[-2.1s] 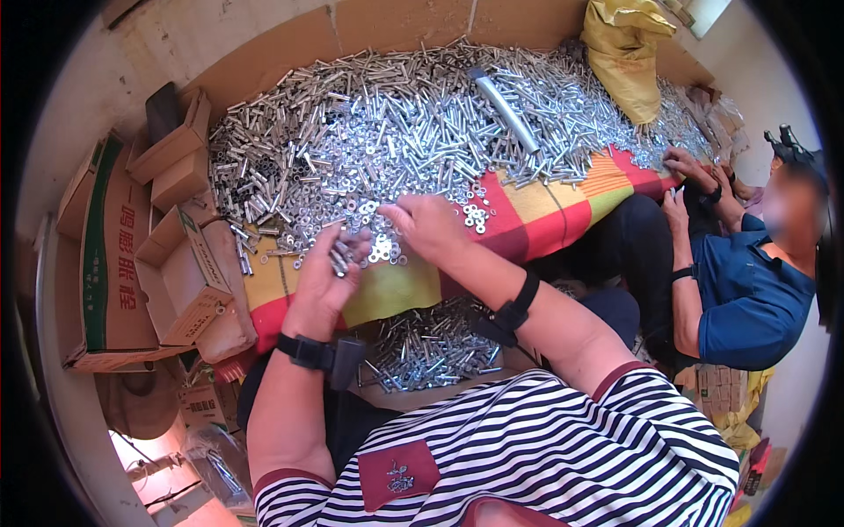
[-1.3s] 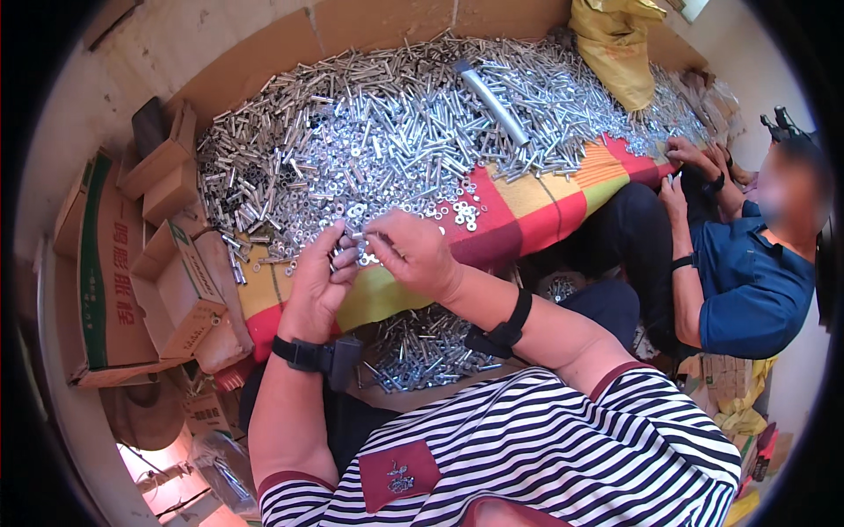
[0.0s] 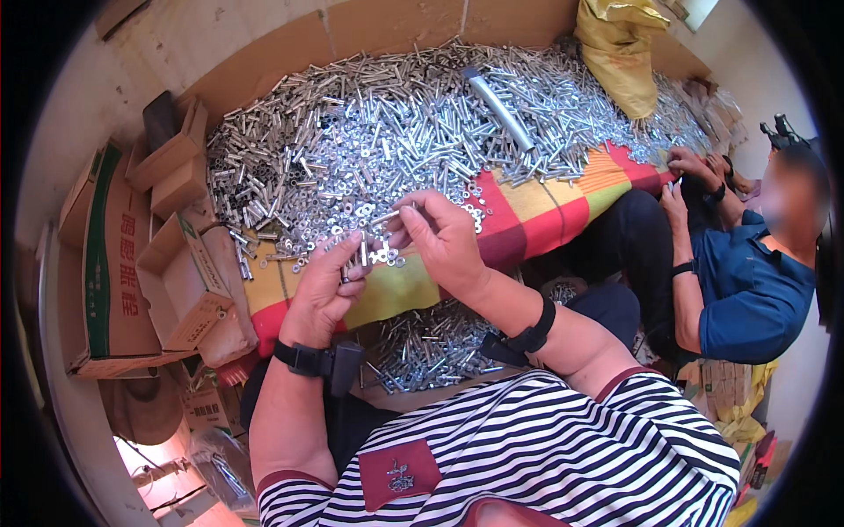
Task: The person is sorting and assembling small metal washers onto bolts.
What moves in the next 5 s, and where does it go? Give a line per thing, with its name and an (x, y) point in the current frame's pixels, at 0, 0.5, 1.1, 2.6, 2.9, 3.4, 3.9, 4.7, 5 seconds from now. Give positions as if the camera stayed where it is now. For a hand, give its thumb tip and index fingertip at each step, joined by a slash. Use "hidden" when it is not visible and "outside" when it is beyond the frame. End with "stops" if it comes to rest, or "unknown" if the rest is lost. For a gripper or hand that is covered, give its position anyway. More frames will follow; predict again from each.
bunch of metal sleeve bolts: (351, 257) (343, 254) (275, 238) (314, 252) (291, 248) (303, 235) (345, 253) (273, 249) (306, 258)
silver bolt: (386, 216) (375, 246) hidden hidden hidden hidden hidden hidden hidden
silver bolt: hidden hidden hidden hidden hidden (387, 213) (371, 248) hidden hidden
left hand: (357, 232)/(364, 240) (365, 237)/(362, 246) (295, 233)/(281, 243) (314, 235)/(324, 233) (298, 256)/(291, 244) (324, 230)/(322, 236) (344, 226)/(348, 238) (289, 232)/(290, 240) (316, 265)/(305, 260)
right hand: (407, 211)/(399, 211) (384, 252)/(395, 268) (395, 192)/(391, 187) (385, 195)/(401, 192) (414, 180)/(417, 176) (394, 211)/(394, 212) (382, 252)/(377, 240) (423, 184)/(425, 182) (405, 182)/(415, 177)

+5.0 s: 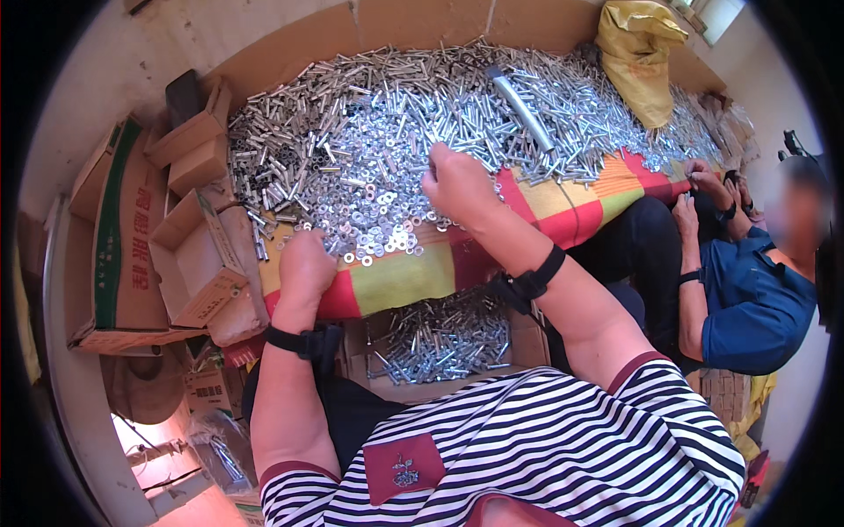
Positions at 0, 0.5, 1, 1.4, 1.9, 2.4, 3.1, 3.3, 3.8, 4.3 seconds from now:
bunch of metal sleeve bolts: (324, 242) (359, 240) (362, 230) (369, 236) (361, 235) (364, 240) (347, 178) (355, 187) (382, 217) (387, 219)
silver bolt: (433, 155) (398, 211) (405, 198) (403, 210) (398, 215) (392, 237) hidden hidden hidden hidden
silver bolt: hidden hidden hidden hidden hidden hidden hidden hidden (417, 199) (415, 229)
left hand: (334, 250)/(323, 244) (378, 233)/(377, 236) (380, 223)/(379, 226) (388, 230)/(386, 231) (384, 225)/(382, 226) (384, 222)/(382, 228) (345, 183)/(345, 176) (349, 185)/(351, 182) (403, 215)/(403, 213) (409, 223)/(406, 222)
right hand: (429, 174)/(438, 170) (414, 188)/(413, 196) (419, 180)/(414, 188) (415, 188)/(414, 200) (419, 193)/(417, 197) (408, 236)/(415, 240) (452, 178)/(464, 176) (445, 174)/(454, 173) (433, 172)/(428, 186) (420, 205)/(427, 228)

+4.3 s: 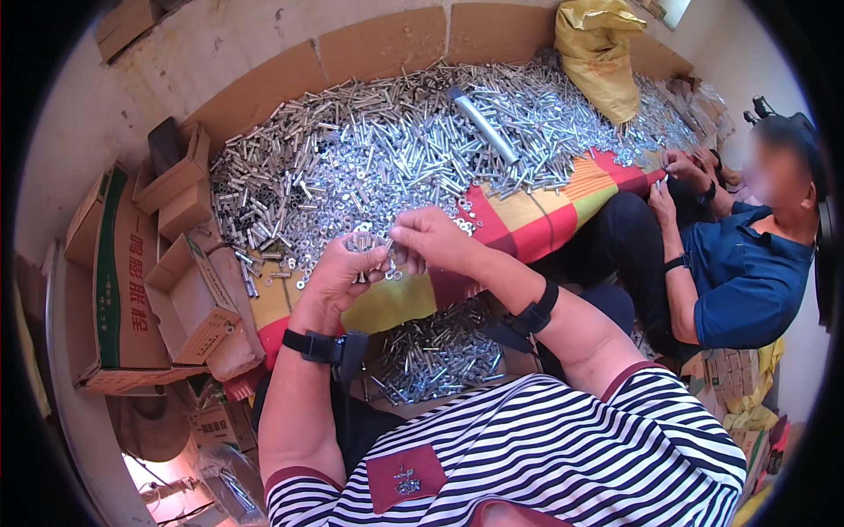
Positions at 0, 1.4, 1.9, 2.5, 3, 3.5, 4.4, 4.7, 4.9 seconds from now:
bunch of metal sleeve bolts: (363, 246) (381, 232) (390, 251) (379, 270) (352, 269) (340, 280) hidden hidden hidden
silver bolt: hidden (423, 200) (417, 251) hidden hidden hidden hidden hidden hidden
left hand: (383, 248)/(382, 248) (399, 233)/(396, 231) (419, 266)/(412, 260) (377, 245)/(382, 250) (336, 237)/(345, 236) (324, 253)/(334, 252) (460, 323)/(454, 284) (432, 298)/(441, 273) (386, 274)/(408, 259)
right hand: (393, 231)/(401, 252) (438, 184)/(434, 186) (424, 249)/(430, 261) (389, 290)/(403, 291) (387, 354)/(408, 345) (364, 373)/(385, 365) (414, 384)/(419, 331) (409, 351)/(418, 309) (378, 312)/(389, 284)

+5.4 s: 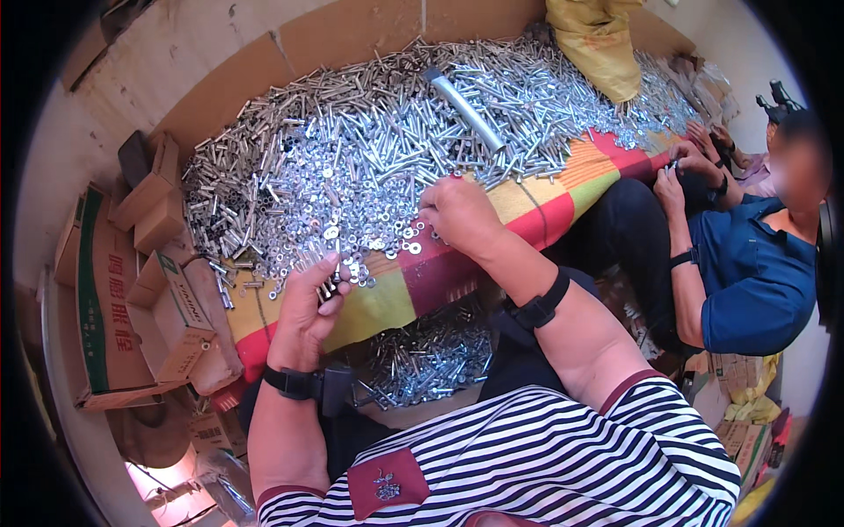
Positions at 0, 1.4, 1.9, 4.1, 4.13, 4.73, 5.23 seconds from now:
bunch of metal sleeve bolts: (326, 277) (350, 265) (346, 262) (318, 255) (321, 258) (342, 257) (349, 263)
left hand: (334, 259)/(338, 258) (374, 272)/(367, 264) (375, 270)/(370, 255) (345, 254)/(340, 254) (353, 265)/(347, 264) (365, 264)/(359, 263) (372, 273)/(366, 267)
right hand: (426, 213)/(430, 211) (383, 254)/(388, 253) (386, 249)/(388, 250) (415, 211)/(370, 216) (408, 218)/(381, 221) (393, 254)/(397, 246) (393, 251)/(398, 246)

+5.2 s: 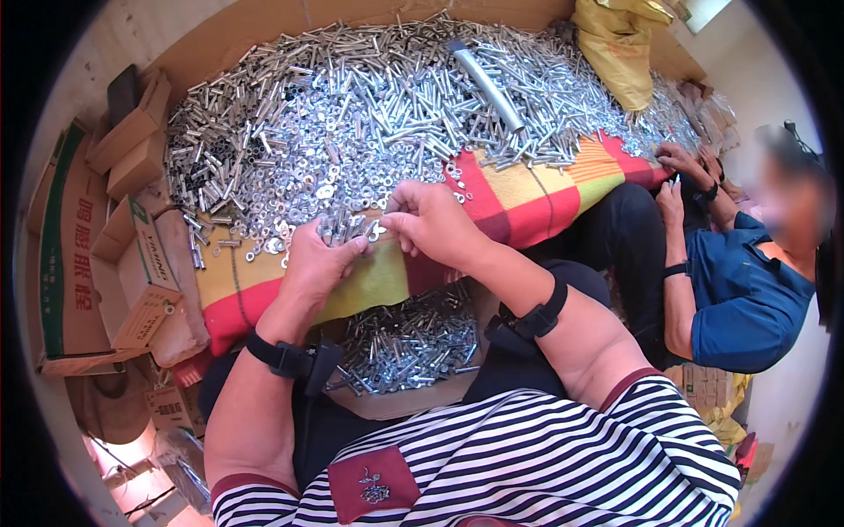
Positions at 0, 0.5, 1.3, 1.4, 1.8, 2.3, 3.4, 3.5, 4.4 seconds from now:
bunch of metal sleeve bolts: (342, 228) (331, 229) (330, 220) (333, 220) (323, 215) (320, 215) (334, 230) stops
left hand: (366, 241)/(359, 234) (354, 238)/(349, 227) (359, 229)/(348, 222) (362, 230)/(351, 223) (353, 227)/(350, 222) (362, 225)/(356, 222) (355, 239)/(348, 236) stops
right hand: (392, 219)/(398, 215) (364, 210)/(364, 214) (380, 207)/(375, 204) (378, 211)/(370, 208) (366, 206)/(374, 216) (405, 169)/(364, 179) (392, 221)/(391, 216) (393, 220)/(392, 215) (396, 229)/(397, 222)

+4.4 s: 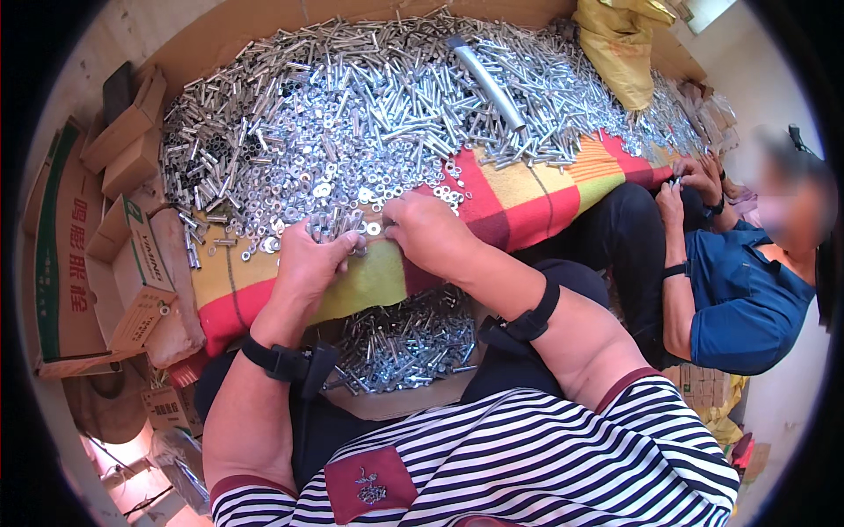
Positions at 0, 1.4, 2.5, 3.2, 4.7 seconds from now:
bunch of metal sleeve bolts: (334, 225) (312, 215) (337, 216) (351, 252) (339, 230)
left hand: (358, 237)/(350, 236) (344, 222)/(338, 213) (367, 227)/(361, 222) (372, 269)/(370, 263) (344, 214)/(355, 222)
right hand: (394, 228)/(396, 221) (380, 191)/(381, 187) (379, 207)/(381, 211) (389, 211)/(391, 204) (382, 207)/(384, 201)

